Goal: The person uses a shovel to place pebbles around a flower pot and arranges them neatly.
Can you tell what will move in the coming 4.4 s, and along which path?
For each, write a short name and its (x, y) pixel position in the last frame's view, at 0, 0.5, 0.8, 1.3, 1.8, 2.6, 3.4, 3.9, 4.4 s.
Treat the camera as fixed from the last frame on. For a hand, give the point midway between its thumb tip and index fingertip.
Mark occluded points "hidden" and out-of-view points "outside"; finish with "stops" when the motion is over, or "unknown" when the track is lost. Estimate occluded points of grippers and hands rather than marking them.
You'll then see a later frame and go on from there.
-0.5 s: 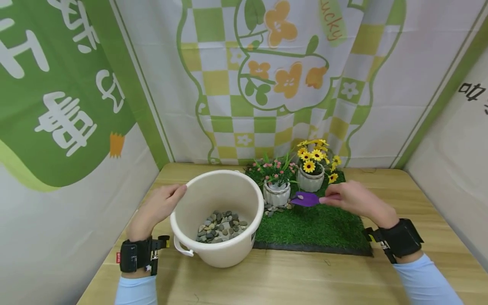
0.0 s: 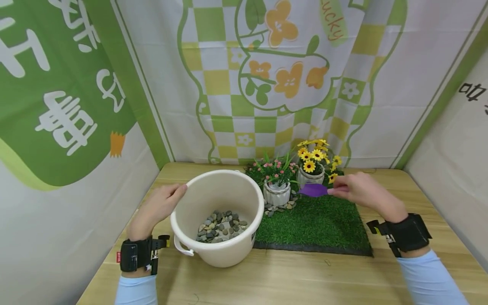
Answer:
purple shovel with pink handle: (326, 191) (334, 192) (333, 188) (325, 175) (313, 167) (292, 161) (283, 173) (273, 180) (260, 182)
right hand: (324, 193) (332, 193) (333, 190) (327, 177) (315, 169) (293, 164) (285, 174) (274, 179) (261, 182)

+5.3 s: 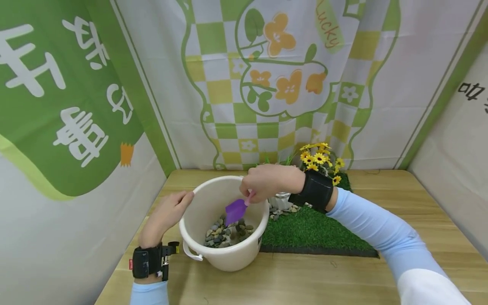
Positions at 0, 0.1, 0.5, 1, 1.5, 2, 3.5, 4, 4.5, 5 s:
purple shovel with pink handle: (245, 204) (246, 205) (242, 217) (241, 217) (238, 219) (238, 219) (232, 223) (227, 224) (229, 217) (229, 215)
scoop of pebbles: hidden hidden hidden hidden hidden hidden (213, 234) (208, 235) (205, 229) (203, 224)
right hand: (244, 201) (243, 203) (240, 214) (240, 214) (237, 217) (234, 217) (234, 219) (229, 221) (227, 217) (229, 212)

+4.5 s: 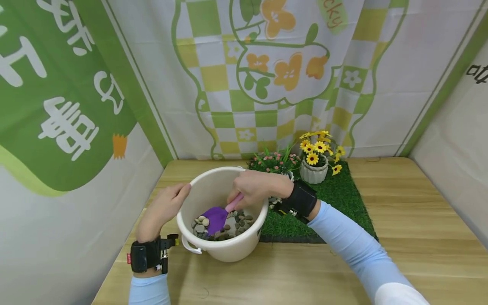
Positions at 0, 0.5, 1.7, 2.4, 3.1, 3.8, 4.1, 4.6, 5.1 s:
purple shovel with pink handle: (226, 210) (226, 208) (235, 193) (259, 178) (281, 174) (300, 184) (307, 186) (315, 189) (326, 186)
scoop of pebbles: (202, 223) (200, 217) (206, 197) (230, 178) (251, 169) (272, 174) (280, 177) (288, 180) (299, 177)
right hand: (225, 210) (226, 205) (235, 194) (262, 180) (283, 177) (300, 185) (308, 187) (314, 190) (324, 188)

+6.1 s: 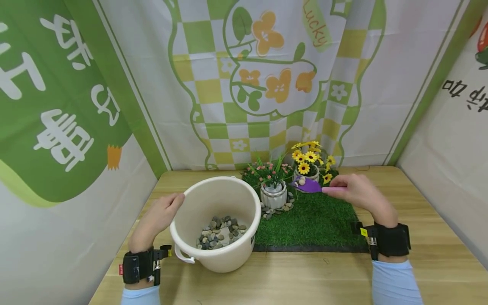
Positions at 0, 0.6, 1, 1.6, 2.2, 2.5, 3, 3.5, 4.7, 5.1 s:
purple shovel with pink handle: (321, 189) (319, 191) (318, 193) (318, 194) (320, 196) (321, 195) (326, 194) (328, 194) (314, 183) (309, 177)
scoop of pebbles: (299, 181) (299, 184) (300, 187) (296, 189) (296, 191) stops
right hand: (318, 190) (316, 193) (314, 194) (314, 195) (315, 197) (315, 196) (322, 195) (323, 195) (314, 185) (310, 179)

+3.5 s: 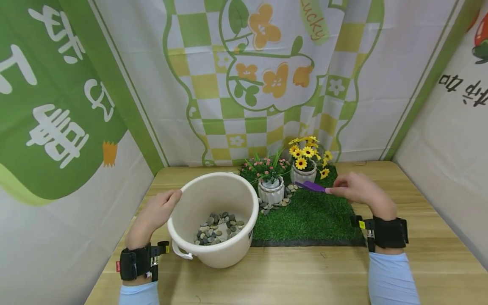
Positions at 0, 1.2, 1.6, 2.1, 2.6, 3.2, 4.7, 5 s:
purple shovel with pink handle: (325, 190) (312, 179) (306, 173) (276, 169) (265, 175) (252, 183) (231, 201) (230, 201)
right hand: (321, 191) (311, 181) (307, 175) (278, 172) (264, 176) (253, 181) (228, 195) (227, 199)

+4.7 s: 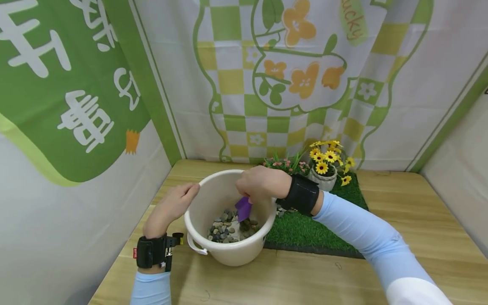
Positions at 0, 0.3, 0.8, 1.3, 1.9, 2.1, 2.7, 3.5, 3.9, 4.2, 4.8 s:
purple shovel with pink handle: (248, 201) (247, 201) (244, 206) (241, 206) (236, 218) (235, 217) (232, 215) (234, 207) (235, 205) (238, 203) (245, 200)
scoop of pebbles: hidden hidden hidden hidden (217, 230) (217, 229) (210, 225) (207, 213) (206, 208) (210, 207) (217, 200)
right hand: (245, 195) (243, 199) (241, 201) (238, 203) (238, 213) (235, 213) (231, 211) (235, 206) (239, 203) (244, 202) (252, 198)

